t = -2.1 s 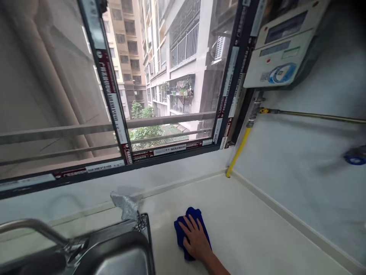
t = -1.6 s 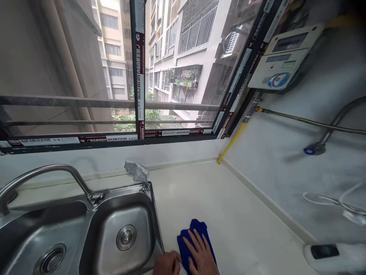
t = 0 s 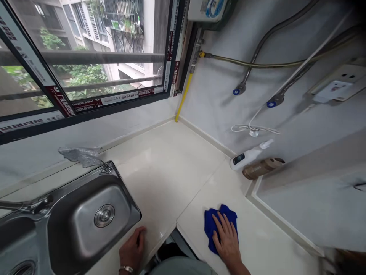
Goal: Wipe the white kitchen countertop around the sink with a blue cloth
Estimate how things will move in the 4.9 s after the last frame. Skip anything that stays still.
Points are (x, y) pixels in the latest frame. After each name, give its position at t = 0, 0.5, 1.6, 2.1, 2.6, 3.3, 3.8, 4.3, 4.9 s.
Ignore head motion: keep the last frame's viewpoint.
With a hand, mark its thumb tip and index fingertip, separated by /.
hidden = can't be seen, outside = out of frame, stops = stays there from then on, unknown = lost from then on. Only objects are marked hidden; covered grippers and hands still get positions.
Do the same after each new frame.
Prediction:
blue cloth: (221, 228) (202, 228) (231, 186) (238, 180) (224, 196) (179, 213) (159, 213) (155, 226) (141, 201)
right hand: (216, 233)/(214, 216) (200, 240)/(193, 220) (225, 185)/(226, 177) (232, 179)/(235, 172) (217, 192)/(222, 185) (169, 210)/(174, 197) (151, 217)/(152, 202) (150, 231)/(142, 220) (138, 208)/(131, 204)

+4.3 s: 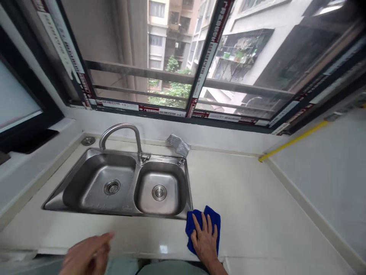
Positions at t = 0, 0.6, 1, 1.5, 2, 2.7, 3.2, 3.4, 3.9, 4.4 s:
blue cloth: (203, 231) (199, 200) (196, 182) (194, 170) (194, 185) (192, 180) (203, 193) (201, 188) (200, 187) (193, 164)
right hand: (196, 230)/(194, 215) (194, 204)/(189, 196) (191, 185)/(188, 180) (189, 172)/(187, 167) (186, 190)/(185, 186) (196, 172)/(189, 173) (199, 183)/(201, 181) (200, 179)/(202, 178) (199, 186)/(195, 178) (192, 162)/(192, 157)

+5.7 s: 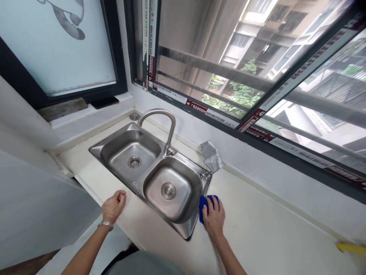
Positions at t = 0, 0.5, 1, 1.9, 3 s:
blue cloth: (208, 208) (197, 236) (209, 197) (192, 233) (153, 222)
right hand: (206, 207)/(207, 198) (194, 238)/(190, 227) (205, 196)/(204, 193) (190, 236)/(185, 230) (153, 231)/(147, 220)

